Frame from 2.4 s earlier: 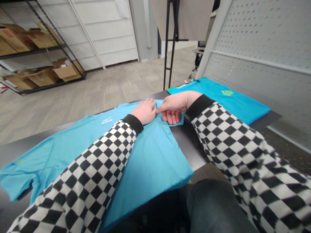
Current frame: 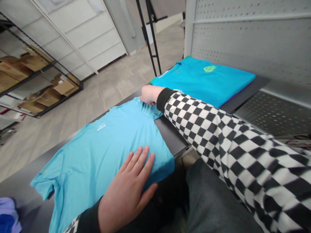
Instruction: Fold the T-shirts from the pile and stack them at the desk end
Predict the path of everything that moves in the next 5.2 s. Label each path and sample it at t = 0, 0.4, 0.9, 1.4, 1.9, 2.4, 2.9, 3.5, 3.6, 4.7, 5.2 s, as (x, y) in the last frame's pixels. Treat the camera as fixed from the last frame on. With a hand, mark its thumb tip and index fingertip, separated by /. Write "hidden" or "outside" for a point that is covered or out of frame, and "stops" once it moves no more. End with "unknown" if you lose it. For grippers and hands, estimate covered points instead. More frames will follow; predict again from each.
light blue T-shirt: (114, 150) (115, 148) (112, 159) (103, 165) (100, 168) (106, 164) (109, 162) (117, 161) (115, 162) (123, 151) (128, 151)
left hand: (155, 184)/(158, 153) (132, 174)/(132, 151) (136, 170)/(131, 148) (139, 169)/(132, 147) (140, 170)/(133, 147) (139, 170)/(132, 147) (136, 171)/(130, 148) (136, 170)/(130, 147) (136, 169)/(130, 147) (58, 177)/(63, 168) (83, 144)/(84, 134)
right hand: (143, 101)/(147, 104) (140, 101)/(143, 101) (140, 85)/(146, 95) (160, 133)/(164, 136) (154, 133)/(156, 128) (161, 136)/(161, 125) (157, 133)/(157, 125) (164, 123)/(167, 116) (160, 128)/(163, 122) (158, 108)/(154, 103) (129, 109)/(129, 103)

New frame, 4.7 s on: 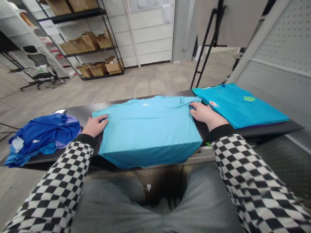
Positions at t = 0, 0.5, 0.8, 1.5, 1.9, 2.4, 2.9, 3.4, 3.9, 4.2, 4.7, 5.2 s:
left hand: (107, 120)/(108, 117) (128, 108)/(129, 103) (131, 108)/(129, 101) (132, 105)/(130, 99) (133, 104)/(131, 98) (136, 104)/(136, 96) (135, 107)/(134, 101) (125, 106)/(123, 100) (126, 105)/(123, 101) (149, 101)/(148, 96) (152, 106)/(149, 98) (152, 107)/(149, 98)
right hand: (192, 110)/(189, 105) (170, 101)/(169, 97) (167, 100)/(169, 95) (167, 98)/(169, 93) (167, 98)/(169, 92) (162, 100)/(162, 92) (167, 100)/(168, 96) (177, 96)/(179, 93) stops

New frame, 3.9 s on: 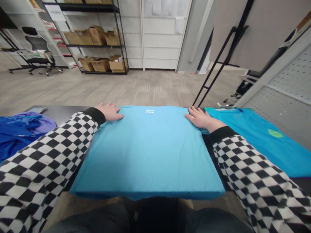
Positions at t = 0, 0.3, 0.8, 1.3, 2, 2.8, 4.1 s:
left hand: (124, 113)/(122, 107) (153, 115)/(152, 107) (156, 121)/(153, 110) (156, 122)/(153, 110) (49, 204)/(59, 193) (78, 187)/(80, 187) (80, 187)/(80, 186)
right hand: (185, 114)/(187, 108) (185, 114)/(188, 108) (185, 114)/(188, 108) (184, 114)/(187, 108) (248, 180)/(238, 166) (215, 195)/(214, 192) (216, 190)/(213, 186)

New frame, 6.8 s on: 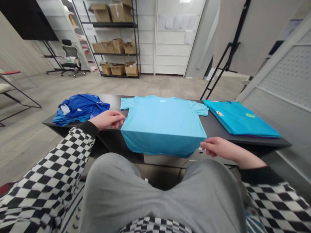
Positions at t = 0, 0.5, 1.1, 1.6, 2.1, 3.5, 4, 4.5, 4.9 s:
light blue T-shirt: (163, 122) (163, 122) (165, 123) (161, 125) (164, 122) (169, 123) stops
left hand: (124, 118)/(123, 119) (129, 103)/(129, 101) (125, 101)/(123, 99) (121, 101)/(119, 101) (138, 91)/(138, 89) (160, 111)/(158, 111) (139, 116)/(138, 118) (128, 136)/(126, 137) (136, 135)/(132, 139)
right hand: (196, 144)/(202, 152) (167, 166)/(167, 170) (169, 167)/(166, 169) (168, 164)/(164, 164) (167, 162)/(163, 161) (166, 161)/(163, 161) (167, 159)/(163, 159) (166, 163)/(162, 164) (167, 165)/(162, 164)

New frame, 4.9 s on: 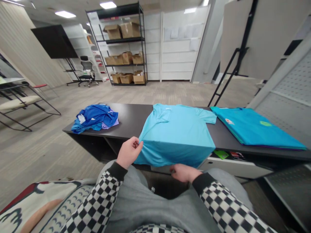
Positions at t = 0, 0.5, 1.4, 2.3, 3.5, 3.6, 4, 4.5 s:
light blue T-shirt: (177, 131) (177, 133) (177, 132) (181, 131) (188, 134) (188, 134) (184, 130) (183, 130)
left hand: (143, 143)/(139, 147) (142, 145)/(136, 153) (154, 109)/(155, 108) (154, 106)/(155, 106) stops
right hand: (174, 175)/(169, 174) (156, 157)/(153, 159) (144, 143)/(144, 149) (141, 170)/(147, 174) (155, 150)/(153, 148) (154, 148)/(153, 146) (152, 145)/(151, 152) (151, 146)/(150, 149)

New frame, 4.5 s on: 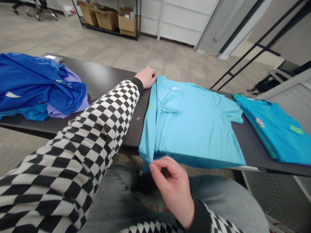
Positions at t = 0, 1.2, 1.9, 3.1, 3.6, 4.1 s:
light blue T-shirt: (194, 125) (194, 127) (195, 125) (194, 129) (196, 129) (190, 130)
left hand: (156, 78)/(156, 79) (155, 78)/(156, 78) (155, 78)/(156, 78) (178, 106)/(176, 106) (196, 90)/(195, 91) (176, 80)/(173, 82)
right hand: (152, 164)/(150, 168) (153, 159)/(153, 165) (168, 163)/(170, 163) (160, 165)/(155, 165) (154, 170)/(149, 168) (151, 167)/(150, 171)

